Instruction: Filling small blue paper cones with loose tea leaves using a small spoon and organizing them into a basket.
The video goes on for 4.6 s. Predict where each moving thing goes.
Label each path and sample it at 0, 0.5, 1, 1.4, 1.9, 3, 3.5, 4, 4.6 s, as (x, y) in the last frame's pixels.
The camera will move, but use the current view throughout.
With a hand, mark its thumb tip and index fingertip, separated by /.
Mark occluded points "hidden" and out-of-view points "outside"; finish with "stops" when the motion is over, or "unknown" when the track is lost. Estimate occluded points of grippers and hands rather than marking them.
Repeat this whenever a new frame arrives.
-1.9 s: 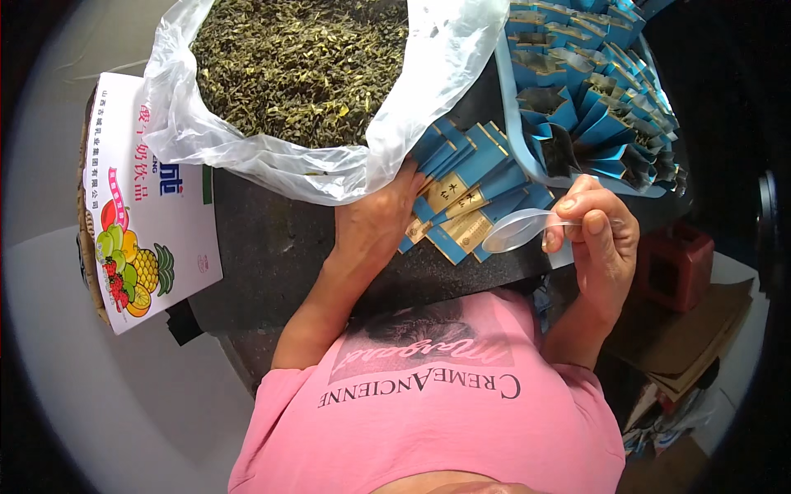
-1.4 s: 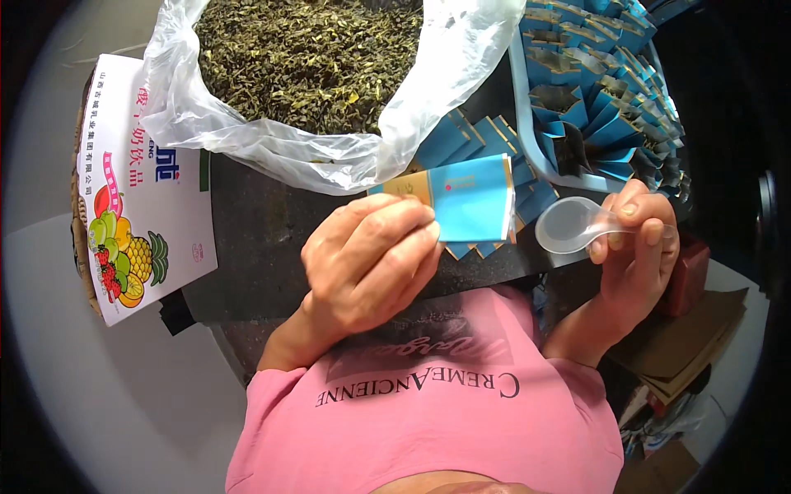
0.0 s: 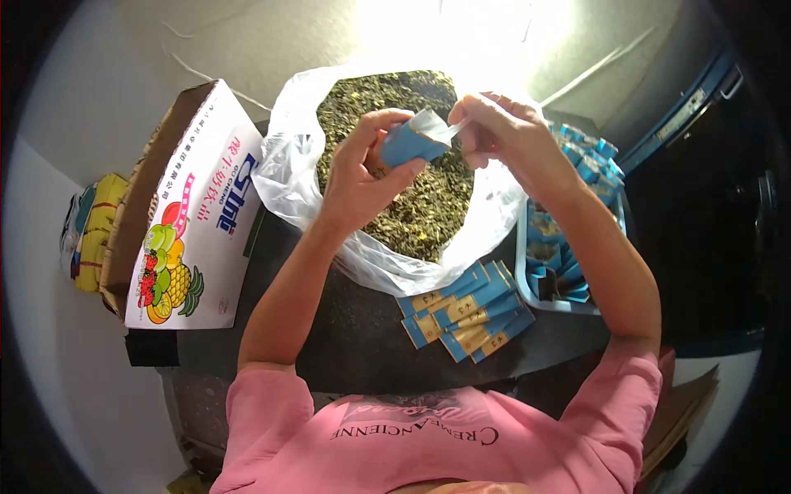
clear plastic spoon: (452, 128) (471, 120) (465, 108) (460, 98) (427, 113) hidden hidden (594, 167) hidden
blue and gold paper pouch: (407, 144) (402, 145) (402, 144) (401, 140) (408, 140) (419, 137) (423, 134) (423, 134) (406, 140)
right hand: (466, 100)/(453, 126) (493, 93)/(488, 110) (420, 124)/(418, 136) (490, 69)/(480, 85) (461, 114)/(443, 110) unknown

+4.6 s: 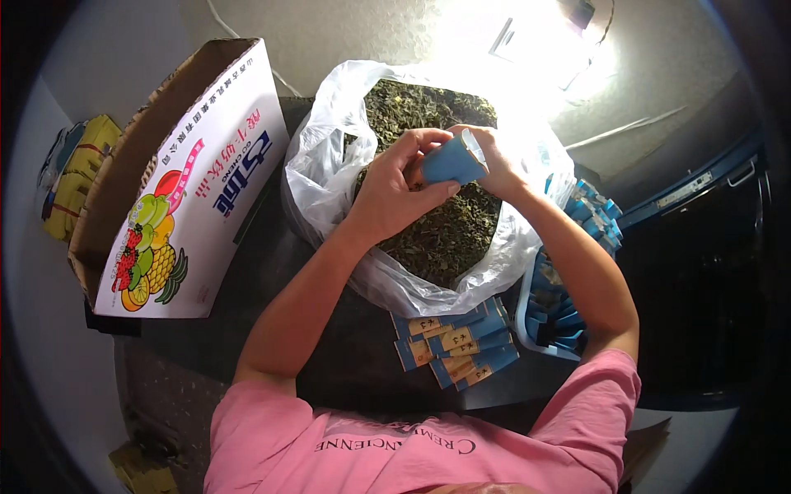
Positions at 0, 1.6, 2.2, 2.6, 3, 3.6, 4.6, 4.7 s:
clear plastic spoon: hidden hidden (500, 119) (481, 122) hidden hidden hidden hidden
blue and gold paper pouch: (446, 164) (447, 158) (445, 156) (443, 154) (441, 153) (419, 148) (622, 349) (611, 344)
left hand: (452, 190)/(447, 140) (450, 186)/(443, 136) (453, 180)/(441, 135) (451, 176)/(439, 135) (442, 164)/(444, 138) (408, 143)/(422, 146) (387, 129)/(400, 126) (382, 130)/(397, 127)
right hand: (453, 152)/(444, 141) (469, 150)/(465, 153) (545, 98)/(529, 111) (521, 126)/(501, 115) (489, 146)/(476, 129) (442, 155)/(426, 126) (628, 369)/(627, 368) (620, 361)/(619, 359)

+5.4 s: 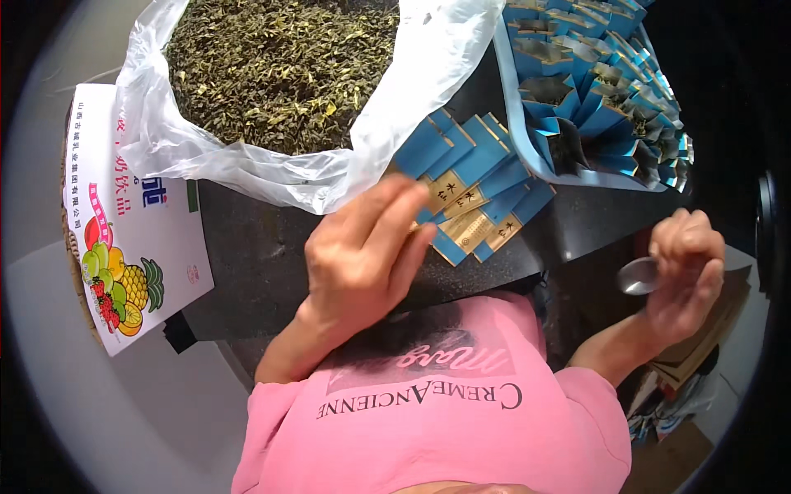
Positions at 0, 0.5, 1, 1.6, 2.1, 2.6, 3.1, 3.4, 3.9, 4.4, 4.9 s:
clear plastic spoon: (643, 274) (536, 263) (537, 238) (542, 98) outside outside outside outside outside outside outside
blue and gold paper pouch: (412, 156) (412, 156) (427, 160) (366, 142) (307, 25) outside outside outside outside outside outside
left hand: (428, 222)/(422, 185) (409, 177)/(399, 164) (402, 199)/(402, 195) (340, 205)/(323, 203) (289, 74)/(253, 92) outside (286, 5)/outside (286, 6)/outside (286, 6)/outside (277, 1)/outside outside
right hand: (717, 277)/(682, 239) (613, 221)/(544, 210) (611, 232)/(570, 227) unknown

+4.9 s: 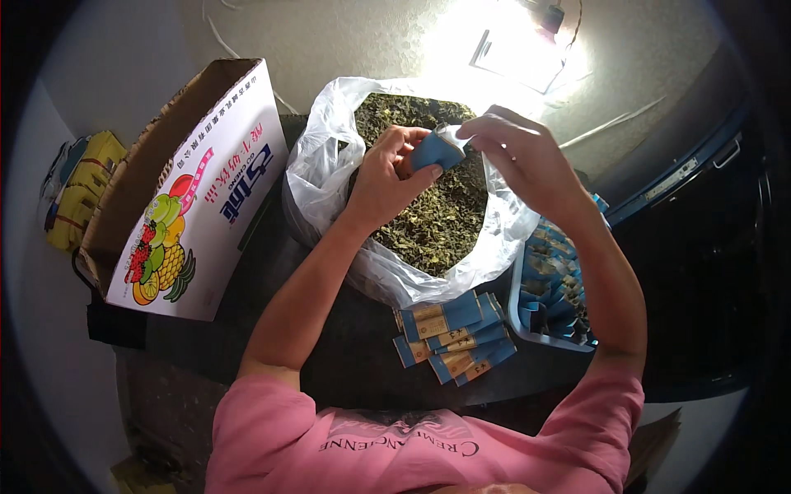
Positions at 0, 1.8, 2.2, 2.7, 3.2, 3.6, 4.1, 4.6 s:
clear plastic spoon: (457, 135) (476, 119) (481, 123) (485, 126) (457, 129) hidden hidden hidden
blue and gold paper pouch: (433, 153) (434, 150) (433, 150) (435, 150) (436, 150) (431, 148) (483, 143) (624, 362)
left hand: (436, 171)/(428, 142) (437, 171)/(429, 138) (437, 170)/(428, 138) (439, 170)/(428, 138) (440, 171)/(429, 140) (435, 167)/(428, 137) (412, 139)/(420, 122) (411, 155)/(415, 138)
right hand: (481, 138)/(463, 130) (512, 118)/(494, 114) (449, 157)/(445, 168) (519, 112)/(509, 123) (477, 132)/(464, 120) (496, 123)/(480, 110) (517, 144)/(517, 134) (636, 372)/(638, 374)

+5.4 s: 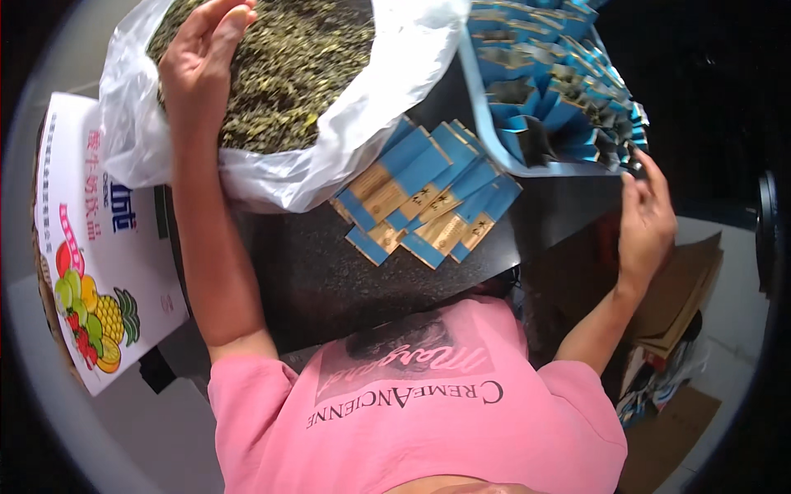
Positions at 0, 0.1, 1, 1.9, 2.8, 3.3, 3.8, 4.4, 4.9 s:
blue and gold paper pouch: (393, 178) (393, 178) (424, 168) outside (249, 11) (264, 8) (259, 14) (251, 6) outside
left hand: (240, 8)/outside outside (248, 7)/outside (185, 21)/outside (285, 19)/outside (284, 20)/outside (280, 19)/outside (273, 16)/outside (265, 9)/outside
right hand: (628, 178)/(634, 160) (623, 187)/(630, 167) (550, 148)/(509, 122) unknown

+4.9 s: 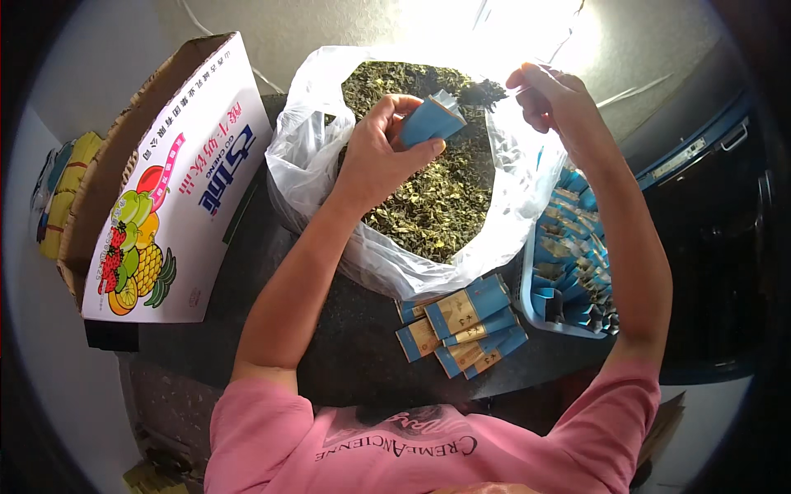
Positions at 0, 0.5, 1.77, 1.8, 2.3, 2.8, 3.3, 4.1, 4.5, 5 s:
clear plastic spoon: (492, 93) (469, 81) (493, 90) (489, 88) (482, 92) (485, 92) (488, 91) (450, 86) hidden hidden
blue and gold paper pouch: (428, 125) (425, 124) (429, 123) (428, 123) (430, 122) (432, 124) (431, 122) (424, 112) (436, 95) (635, 305)
left hand: (440, 145)/(420, 111) (439, 145)/(419, 110) (441, 147)/(422, 109) (441, 148)/(422, 110) (442, 148)/(423, 110) (442, 149)/(423, 109) (442, 146)/(424, 109) (438, 136)/(423, 108) (418, 111)/(410, 82) (416, 112)/(417, 92)
right hand: (523, 68)/(512, 89) (513, 83)/(498, 75) (521, 66)/(505, 80) (523, 62)/(506, 78) (514, 81)/(504, 75) (455, 129)/(450, 141) (520, 71)/(507, 78) (485, 72)/(470, 64) (462, 98)/(460, 87) (652, 328)/(655, 326)

